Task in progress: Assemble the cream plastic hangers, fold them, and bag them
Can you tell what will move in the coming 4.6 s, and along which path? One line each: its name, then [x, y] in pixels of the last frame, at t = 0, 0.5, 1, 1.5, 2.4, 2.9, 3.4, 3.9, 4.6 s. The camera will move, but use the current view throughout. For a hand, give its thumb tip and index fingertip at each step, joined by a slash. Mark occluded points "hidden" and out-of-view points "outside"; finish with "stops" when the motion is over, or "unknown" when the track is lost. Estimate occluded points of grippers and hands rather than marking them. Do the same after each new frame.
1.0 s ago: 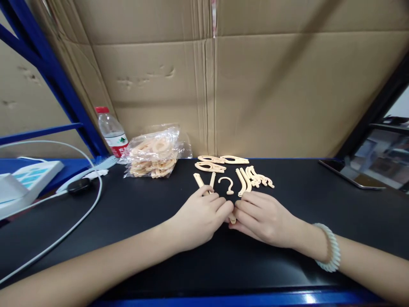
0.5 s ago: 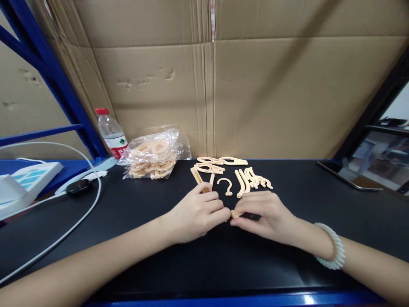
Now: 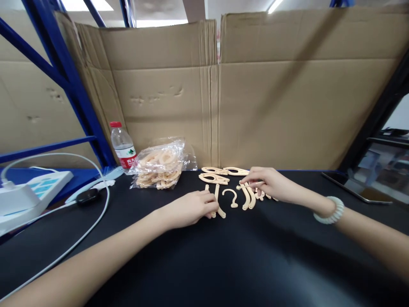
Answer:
cream folding hanger: [213, 178] [213, 178] [210, 178] [213, 173] [232, 213] [223, 197] [229, 221] [216, 239] [214, 241]
cream hanger arm: [211, 202] [212, 202] [212, 201] [210, 192] stops
cream hanger hook: [243, 185] [229, 190] [231, 193] stops
small cream hanger clip: hidden hidden hidden hidden hidden hidden [264, 188] [258, 198] [261, 201]
left hand: [211, 211]/[214, 215] [225, 223]/[223, 211] [222, 218]/[221, 212] [219, 212]/[219, 208] [234, 219]/[229, 225] [223, 190]/[221, 191] [239, 208]/[243, 213] [244, 228]/[244, 236] [245, 233]/[240, 243]
right hand: [250, 185]/[242, 186] [236, 196]/[224, 188] [215, 184]/[223, 181] [219, 178]/[222, 178] [245, 203]/[239, 192] [248, 201]/[252, 209] [247, 203]/[247, 202] [241, 218]/[241, 219] [242, 221]/[248, 227]

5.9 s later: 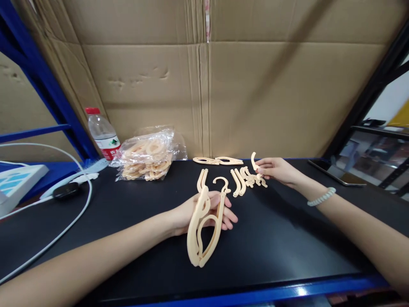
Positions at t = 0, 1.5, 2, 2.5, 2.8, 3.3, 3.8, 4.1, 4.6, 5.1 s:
cream folding hanger: [206, 227] [216, 201] [224, 191] [216, 187] [213, 191] [213, 193] [198, 182] [200, 185] [201, 185] [221, 199]
cream hanger arm: hidden hidden hidden hidden hidden [251, 187] [254, 172] [239, 174] [232, 178] [232, 177]
small cream hanger clip: [255, 165] [255, 177] hidden hidden hidden hidden hidden hidden hidden hidden
left hand: [224, 196]/[230, 207] [211, 192]/[212, 184] [221, 202]/[226, 186] [219, 185]/[213, 188] [225, 195]/[219, 195] [224, 193]/[220, 194] [211, 181]/[206, 182] [213, 184]/[208, 188] [214, 185]/[208, 188] [230, 206]/[227, 199]
right hand: [256, 173]/[254, 167] [232, 188]/[235, 192] [230, 193]/[229, 193] [239, 185]/[240, 176] [232, 202]/[235, 203] [236, 202]/[237, 211] [243, 186]/[236, 187] [239, 187]/[229, 192] [233, 192]/[231, 195] [228, 193]/[226, 196]

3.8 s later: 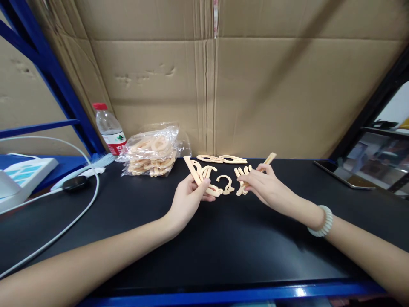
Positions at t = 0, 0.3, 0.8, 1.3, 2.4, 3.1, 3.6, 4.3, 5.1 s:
cream folding hanger: [201, 178] [204, 182] [206, 181] [224, 197] [204, 226] [190, 228] [217, 199] [221, 195] [215, 197]
cream hanger arm: [258, 171] [244, 172] [237, 176] [239, 181] stops
small cream hanger clip: hidden hidden hidden hidden [251, 215] [255, 181] [259, 177] hidden hidden
left hand: [215, 178]/[210, 179] [216, 182]/[211, 185] [217, 183]/[211, 185] [233, 203]/[230, 196] [217, 201]/[219, 201] [219, 181]/[217, 194] [205, 167]/[200, 176] [208, 170]/[205, 179] [224, 210]/[226, 218]
right hand: [247, 184]/[239, 185] [242, 185]/[232, 190] [236, 190]/[234, 193] [232, 190]/[230, 194] [228, 196]/[230, 208] [250, 166]/[246, 170] [264, 175]/[252, 175] [240, 203]/[234, 198] [239, 207]/[239, 210]

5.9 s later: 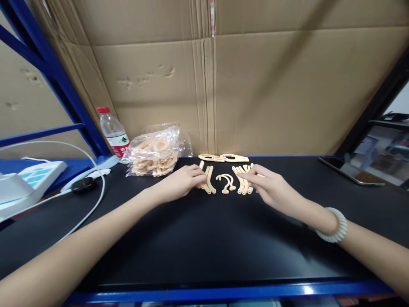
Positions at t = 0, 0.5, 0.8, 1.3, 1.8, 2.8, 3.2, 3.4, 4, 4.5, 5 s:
cream folding hanger: [203, 179] [203, 177] [202, 169] stops
cream folding hanger: [235, 158] [235, 158] [235, 158] [235, 158] [235, 158] [232, 157] [242, 146] [239, 181] [213, 177] [227, 199] [212, 222]
small cream hanger clip: hidden hidden hidden hidden hidden hidden hidden hidden hidden [253, 158] [246, 175]
cream hanger hook: [243, 175] [236, 167] [226, 165] [223, 178] stops
left hand: [198, 182]/[205, 187] [209, 189]/[214, 188] [211, 190]/[215, 188] [214, 192]/[216, 193] [216, 193]/[218, 192] [210, 185]/[216, 178] [206, 175]/[209, 165] [225, 189]/[222, 173] [210, 172]/[211, 172] [232, 193]/[230, 196] [237, 204]/[236, 206]
right hand: [255, 182]/[237, 177] [242, 172]/[228, 160] [227, 164]/[218, 167] [223, 170]/[218, 173] [248, 196]/[238, 178] [238, 162]/[237, 160] [248, 145]/[248, 134] [243, 170]/[239, 149] [245, 179]/[245, 184] [246, 172]/[248, 174] [238, 193]/[236, 190]

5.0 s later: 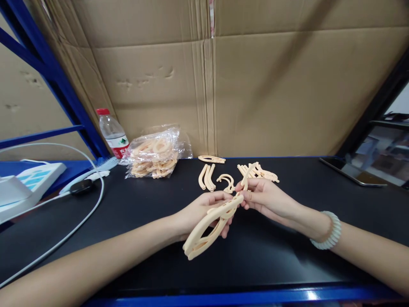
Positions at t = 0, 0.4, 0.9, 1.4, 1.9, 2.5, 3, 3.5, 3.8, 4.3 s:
cream folding hanger: [212, 226] [209, 227] [208, 226] [209, 228] [219, 225] [228, 205] [221, 189] [217, 191] [213, 190] [215, 196]
cream hanger arm: hidden hidden hidden hidden hidden hidden hidden hidden [253, 178] [251, 165]
small cream hanger clip: [247, 177] [250, 180] [251, 184] [256, 182] [254, 164] [257, 165] hidden hidden hidden hidden
left hand: [238, 206]/[236, 208] [236, 204]/[236, 222] [235, 204]/[232, 222] [236, 206]/[234, 225] [235, 199]/[237, 200] [220, 181]/[225, 189] [219, 183]/[216, 183] [221, 185]/[217, 187] [218, 181]/[216, 188] [221, 187]/[218, 194]
right hand: [239, 195]/[237, 192] [235, 199]/[238, 201] [235, 200]/[241, 206] [237, 194]/[240, 201] [260, 167]/[255, 163] [227, 199]/[233, 203] [241, 184]/[239, 181] [241, 195]/[240, 204] [244, 195]/[240, 208] [251, 176]/[242, 179]

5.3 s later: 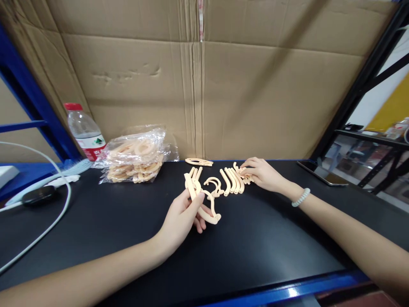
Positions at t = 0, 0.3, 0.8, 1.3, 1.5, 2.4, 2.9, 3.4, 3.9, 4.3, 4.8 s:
cream folding hanger: [202, 201] [204, 201] [208, 205] [211, 202] [208, 204] [163, 247] [199, 214] [201, 193] [197, 202] [194, 203] [182, 183]
small cream hanger clip: hidden hidden hidden [221, 201] [235, 202] [239, 203] [245, 172] [243, 170] [243, 170] [243, 170] hidden
left hand: [209, 192]/[206, 199] [210, 192]/[208, 199] [213, 194]/[212, 192] [207, 198]/[205, 205] [207, 198]/[207, 201] [203, 193]/[202, 202] [190, 169]/[188, 179] [188, 171]/[187, 180] [216, 213]/[215, 210] [218, 214]/[212, 221] [192, 191]/[193, 194]
right hand: [252, 173]/[241, 176] [248, 173]/[240, 174] [222, 198]/[218, 192] [225, 182]/[228, 189] [225, 182]/[226, 189] [226, 184]/[226, 196] [250, 174]/[241, 179] [226, 210]/[219, 201] [221, 214]/[226, 213] [219, 220]/[224, 218] [229, 188]/[226, 191]

